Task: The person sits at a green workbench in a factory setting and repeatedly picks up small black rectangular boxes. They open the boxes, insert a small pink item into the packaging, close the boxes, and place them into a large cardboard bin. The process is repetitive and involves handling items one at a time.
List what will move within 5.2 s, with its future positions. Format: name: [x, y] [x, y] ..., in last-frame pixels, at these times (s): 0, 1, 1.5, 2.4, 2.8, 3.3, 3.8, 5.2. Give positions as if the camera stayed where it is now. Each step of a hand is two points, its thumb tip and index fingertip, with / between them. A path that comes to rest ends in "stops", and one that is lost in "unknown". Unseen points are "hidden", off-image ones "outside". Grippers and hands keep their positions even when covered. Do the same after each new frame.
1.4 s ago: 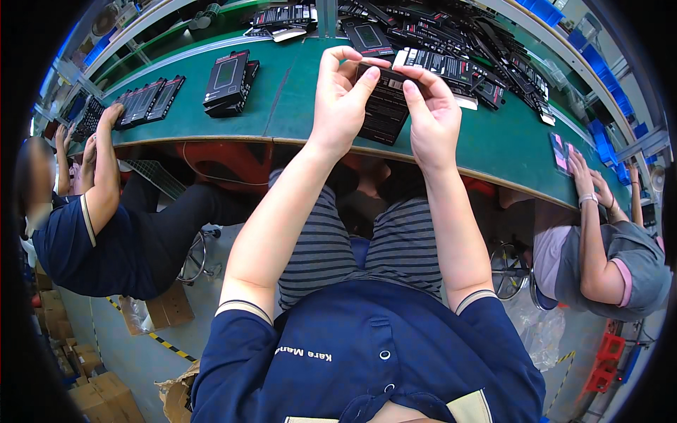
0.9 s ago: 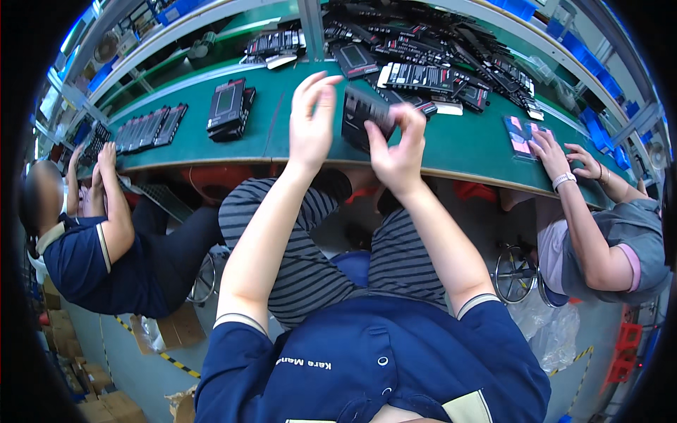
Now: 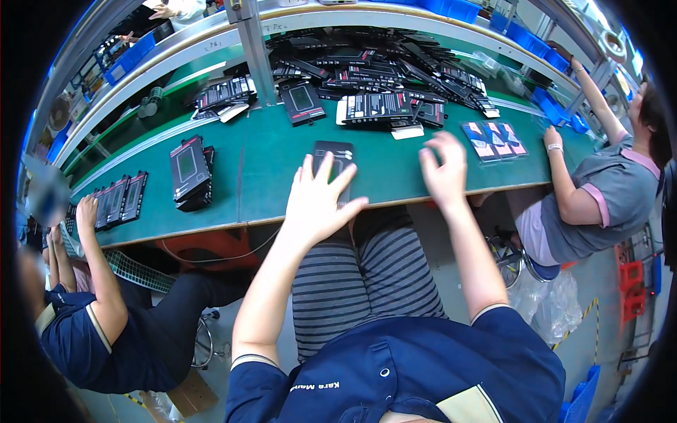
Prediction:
black retail box: [333, 169] [344, 176] [347, 139] [353, 164] [342, 153] [183, 159] [193, 160] [193, 160]
black retail box: [303, 103] [303, 103] hidden hidden hidden [304, 116] [340, 166] [377, 177]
pink and blue packet: [479, 141] [390, 161] hidden hidden hidden hidden hidden hidden
pink and blue packet: [496, 140] [496, 140] [496, 140] [496, 140] [496, 140] [496, 140] [496, 140] [407, 172]
left hand: [356, 206]/[350, 166] [346, 197]/[338, 157] [367, 167]/[334, 115] [334, 122]/[321, 119] [300, 130]/[281, 119] [176, 161]/[158, 154] [328, 196]/[328, 158] [376, 207]/[370, 159]
right hand: [428, 154]/[435, 145] [398, 183]/[408, 165] [393, 132]/[377, 109] [365, 120]/[364, 107] [346, 161]/[357, 142] [285, 135]/[293, 108] [467, 117]/[480, 106] [424, 199]/[414, 179]

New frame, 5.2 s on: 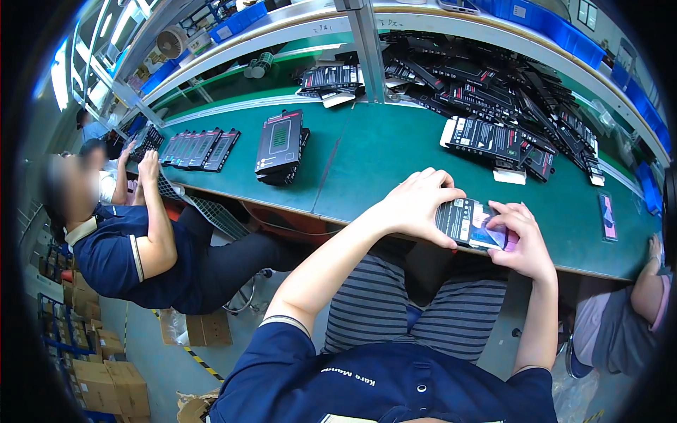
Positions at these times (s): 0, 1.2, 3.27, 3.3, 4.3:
black retail box: [457, 220] [458, 195] [272, 129] stops
black retail box: hidden hidden [419, 203] [425, 201] [454, 170]
pink and blue packet: [607, 216] [607, 216] [569, 210] [557, 213] hidden
left hand: [448, 245]/[459, 192] [456, 171]/[448, 159] [428, 195]/[420, 170] [433, 190]/[415, 169] [472, 212]/[441, 145]
right hand: [498, 252]/[496, 228] [483, 186]/[486, 172] [569, 214]/[580, 205] [555, 221]/[566, 210] [488, 183]/[473, 155]

